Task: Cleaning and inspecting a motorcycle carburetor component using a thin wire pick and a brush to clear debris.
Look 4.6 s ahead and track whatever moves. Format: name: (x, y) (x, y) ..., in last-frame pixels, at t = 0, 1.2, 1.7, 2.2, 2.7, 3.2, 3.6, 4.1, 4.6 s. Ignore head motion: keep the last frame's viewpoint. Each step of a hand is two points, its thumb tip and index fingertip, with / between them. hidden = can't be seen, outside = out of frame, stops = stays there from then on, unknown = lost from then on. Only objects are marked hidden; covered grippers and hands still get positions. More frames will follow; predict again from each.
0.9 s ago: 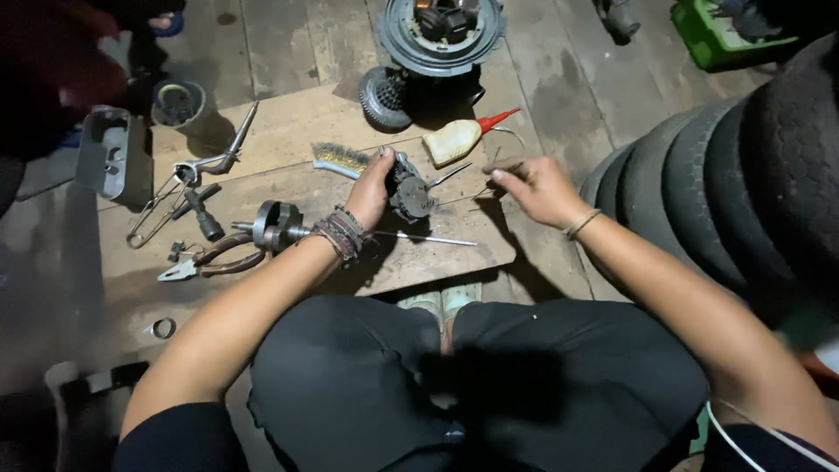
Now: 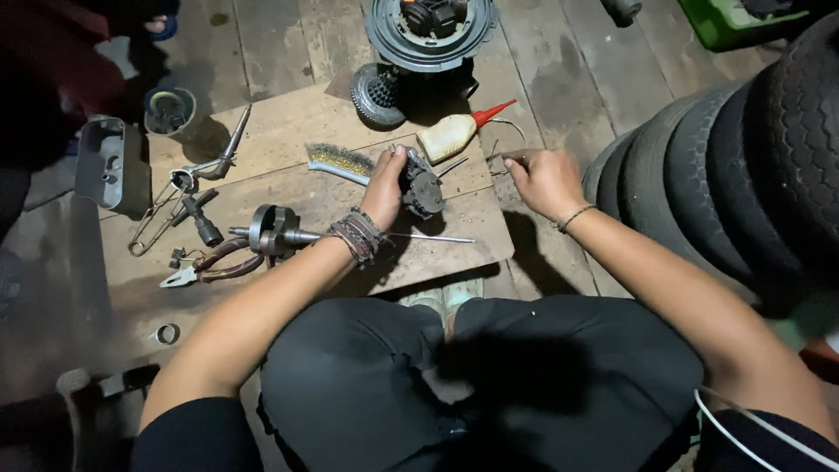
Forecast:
round grey metal carburetor component: (421, 187) (417, 176) (434, 167) (447, 164) (445, 191) (423, 182) (420, 175) (427, 183) (422, 192)
thin wire pick: (498, 157) hidden hidden hidden hidden hidden (523, 183) (457, 171) (474, 176)
left hand: (396, 150)/(406, 156) (380, 142)/(408, 118) (388, 131)/(417, 107) (408, 150)/(427, 113) (425, 189)/(423, 148) (433, 193)/(432, 147) (430, 176)/(417, 143) (431, 175)/(424, 157) (430, 185)/(419, 170)
right hand: (508, 162)/(507, 158) (438, 217)/(430, 159) (433, 206)/(443, 146) (436, 197)/(465, 136) (448, 214)/(457, 167) (545, 118)/(505, 115) (547, 123)/(495, 131) (468, 170)/(468, 177) (477, 175)/(476, 174)

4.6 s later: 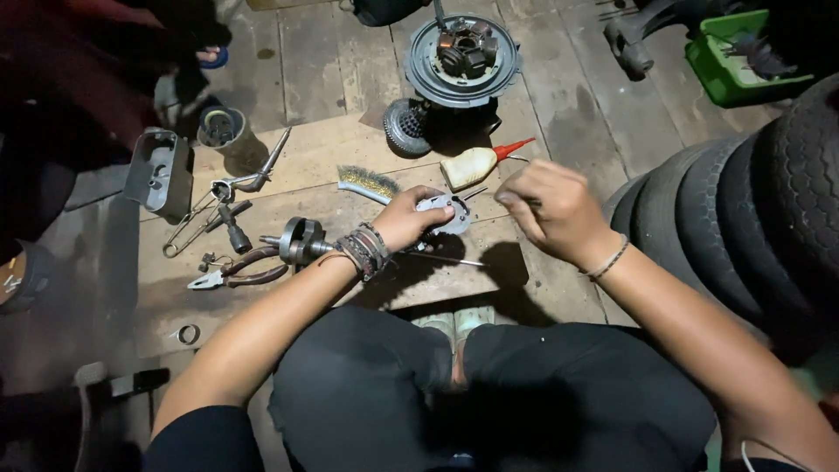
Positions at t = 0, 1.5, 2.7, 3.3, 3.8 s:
thin wire pick: (498, 199) (503, 193) (465, 220) (492, 193) (500, 190)
right hand: (501, 198)/(500, 198) (509, 188)/(510, 192) (473, 218)/(469, 218) (504, 208)/(501, 205) (525, 170)/(507, 165)

